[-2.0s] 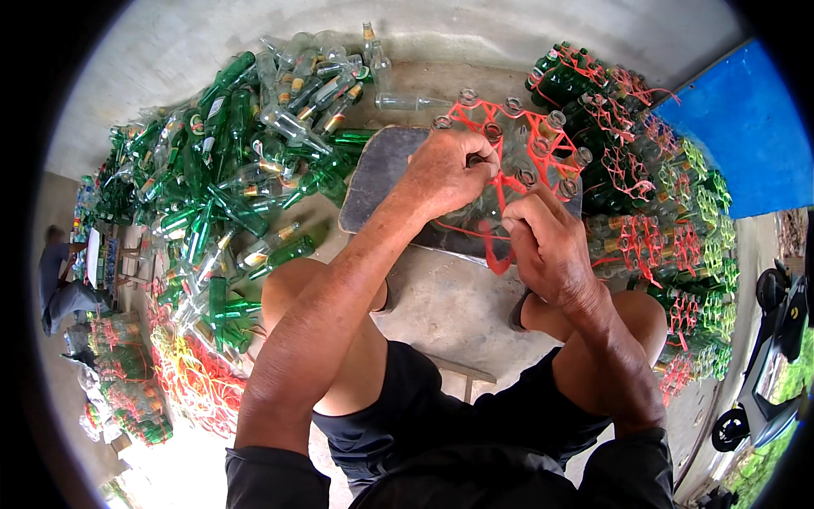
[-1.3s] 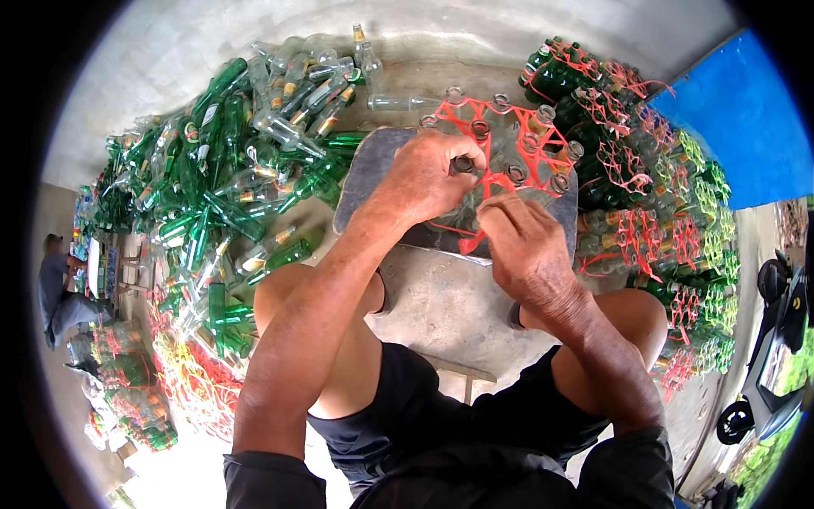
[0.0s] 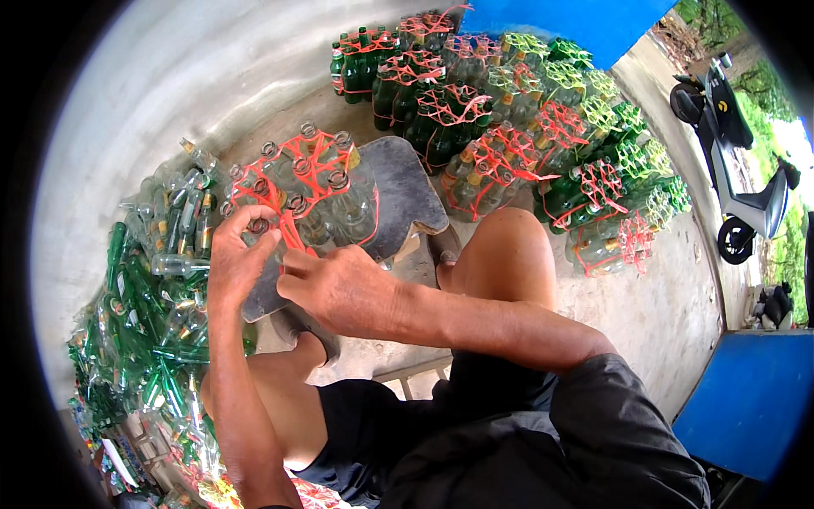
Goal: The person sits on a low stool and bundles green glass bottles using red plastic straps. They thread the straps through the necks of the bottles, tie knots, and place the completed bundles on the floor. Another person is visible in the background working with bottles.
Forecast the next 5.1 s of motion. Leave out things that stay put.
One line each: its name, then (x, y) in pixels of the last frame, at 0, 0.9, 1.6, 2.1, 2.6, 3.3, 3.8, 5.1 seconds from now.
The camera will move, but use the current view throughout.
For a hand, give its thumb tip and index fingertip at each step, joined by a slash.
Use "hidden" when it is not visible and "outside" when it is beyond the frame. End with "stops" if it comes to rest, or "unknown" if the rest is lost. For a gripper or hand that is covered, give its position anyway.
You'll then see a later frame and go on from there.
bundle of clear bottles tied with red strap: (305, 193) (275, 217) (277, 218) (281, 219) (306, 210) (308, 211) (303, 219) (298, 232)
left hand: (271, 236)/(270, 217) (239, 220)/(245, 208) (209, 216)/(214, 202) (212, 217)/(221, 206) (209, 217)/(217, 204) (203, 217)/(212, 205) (214, 208)/(222, 198) (221, 206)/(228, 197)
right hand: (314, 298)/(303, 287) (305, 177)/(289, 166) (287, 167)/(290, 148) (267, 179)/(304, 154) (265, 194)/(302, 170) (266, 200)/(296, 185) (273, 205)/(304, 193) (281, 222)/(313, 202)

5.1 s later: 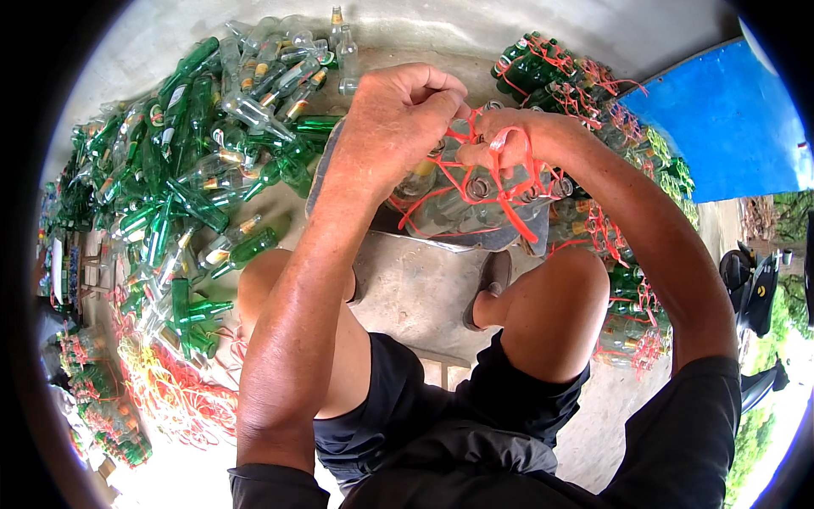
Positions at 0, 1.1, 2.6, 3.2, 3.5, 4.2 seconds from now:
bundle of clear bottles tied with red strap: (473, 178) (602, 233) (710, 313) (679, 295) (677, 294) (698, 316)
left hand: (455, 98)/(462, 97) (485, 120)/(488, 119) (485, 160)/(484, 159) (475, 169)/(471, 167) (476, 175)/(472, 172) (484, 180)/(481, 178)
right hand: (464, 157)/(508, 166) (577, 216)/(609, 230) (595, 319)/(602, 319) (589, 305)/(593, 302) (586, 304)/(588, 302) (606, 293)/(611, 292)

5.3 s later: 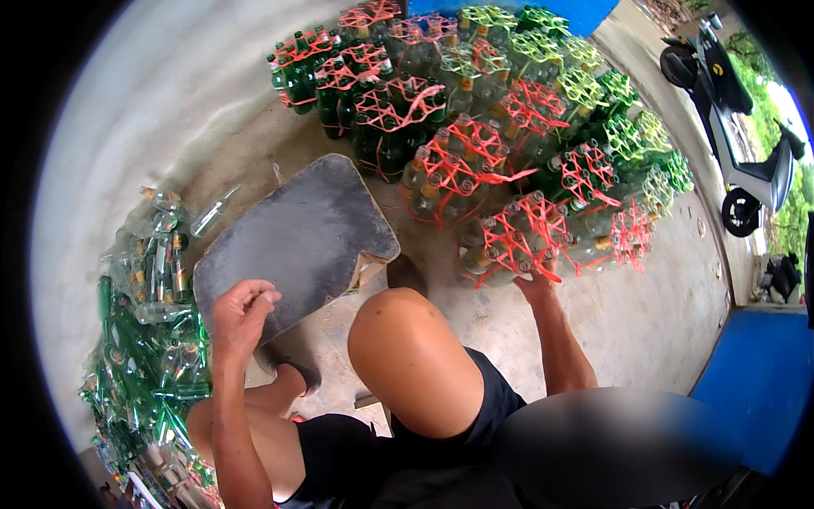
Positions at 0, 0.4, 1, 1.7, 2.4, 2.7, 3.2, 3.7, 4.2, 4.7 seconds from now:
bundle of clear bottles tied with red strap: (513, 238) (504, 236) (502, 270) stops
left hand: (269, 296)/(274, 290) (277, 295)/(281, 290) (276, 308)/(276, 300) (244, 488)/(240, 479) outside outside (234, 339)/(235, 337) (259, 332)/(261, 329) (265, 336)/(267, 332) (271, 335)/(273, 331)
right hand: (513, 278)/(549, 247) (517, 273)/(537, 248) (540, 273)/(537, 278) (465, 250)/(474, 253) (357, 257)/(365, 263) (331, 277)/(338, 280) (326, 297)/(334, 303) stops

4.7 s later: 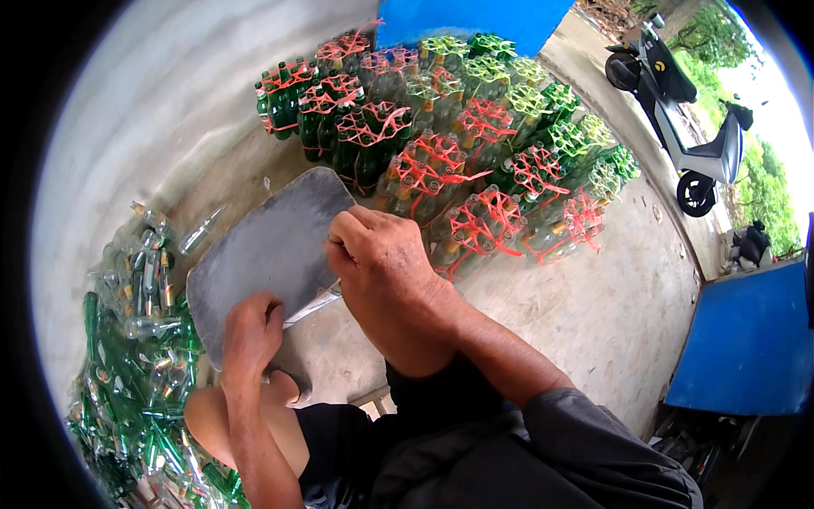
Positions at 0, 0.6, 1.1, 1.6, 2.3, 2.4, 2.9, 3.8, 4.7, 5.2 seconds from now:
green glass bottle: (219, 421) (219, 421) (219, 421) (219, 421) (219, 421) (219, 421) (224, 417) (244, 418) (230, 417) (205, 438)
left hand: (275, 309)/(276, 307) (292, 316)/(294, 320) (247, 377)/(244, 380) (217, 463)/(218, 458) (239, 427)/(232, 425) (238, 427)/(229, 424) (241, 428)/(225, 417) (260, 432)/(241, 425) (249, 430)/(248, 434) (196, 438)/(201, 444)
right hand: (340, 245)/(349, 243) (358, 230)/(366, 232) (373, 209)/(380, 210) (379, 198)/(390, 201) (404, 182)/(415, 186) (403, 181)/(415, 186) (403, 185)/(413, 190) (394, 188)/(406, 194) (407, 183)/(413, 184) (395, 204)/(404, 207)

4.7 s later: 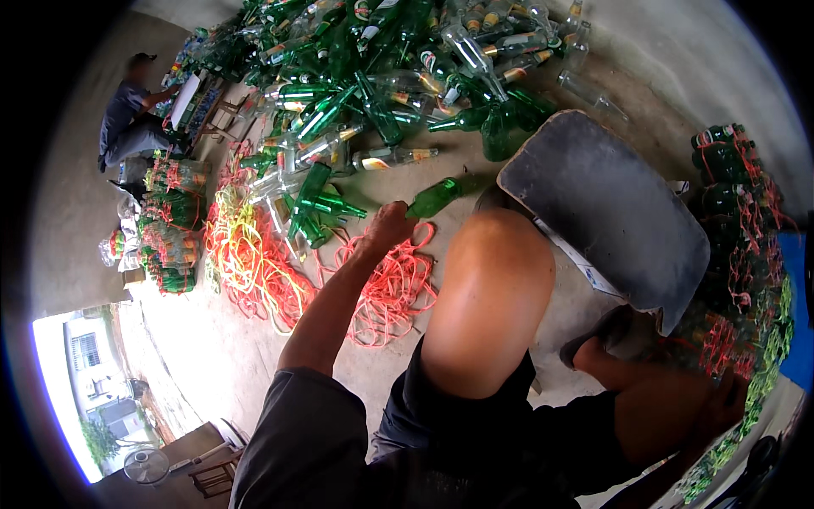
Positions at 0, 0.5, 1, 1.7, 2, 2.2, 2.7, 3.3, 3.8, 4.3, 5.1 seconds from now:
green glass bottle: (432, 200) (415, 193) (615, 158) (690, 248) (688, 238) (697, 231) (692, 206) (693, 201) (691, 198) (693, 200) (691, 194)
left hand: (415, 219)/(406, 216) (396, 170)/(385, 174) (611, 91)/(572, 79) (718, 214)/(694, 193) (724, 218)/(702, 199) (733, 211)/(717, 188) (728, 183)/(713, 169) (725, 194)/(715, 180) (716, 198)/(707, 183) (710, 200)/(704, 182) (708, 202)/(703, 184)
right hand: (731, 376)/(728, 378) (726, 384)/(723, 390) (720, 373)/(722, 376) (688, 233)/(701, 217) (685, 217)/(696, 214) (693, 213)/(704, 212) (691, 198)/(700, 203) (692, 188)/(703, 188) (688, 184)/(699, 187) (686, 195)/(703, 197) (680, 199)/(699, 200)

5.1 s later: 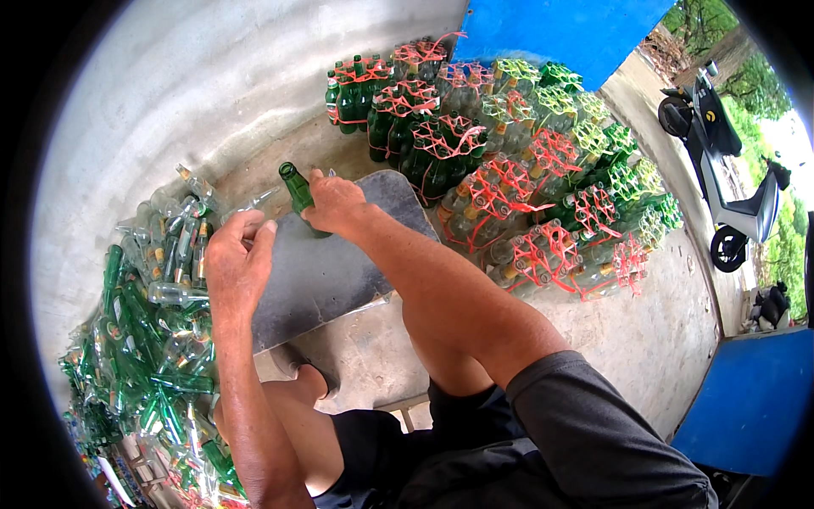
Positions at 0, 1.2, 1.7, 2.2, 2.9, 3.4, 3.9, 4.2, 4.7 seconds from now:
left hand: (268, 227)/(261, 218) (275, 227)/(268, 218) (290, 243)/(281, 247) (226, 289)/(222, 283) (263, 486)/(258, 486) (257, 489)/(253, 485) (263, 494)/(257, 489) (268, 491)/(264, 484) (258, 482)/(245, 480)
right hand: (306, 214)/(320, 188) (329, 216)/(332, 194) (344, 210)/(348, 193) (368, 197)/(376, 180) (428, 192)/(431, 184) (467, 187)/(473, 184) (465, 194)/(470, 195) (462, 193)/(462, 193) (448, 200)/(454, 199)

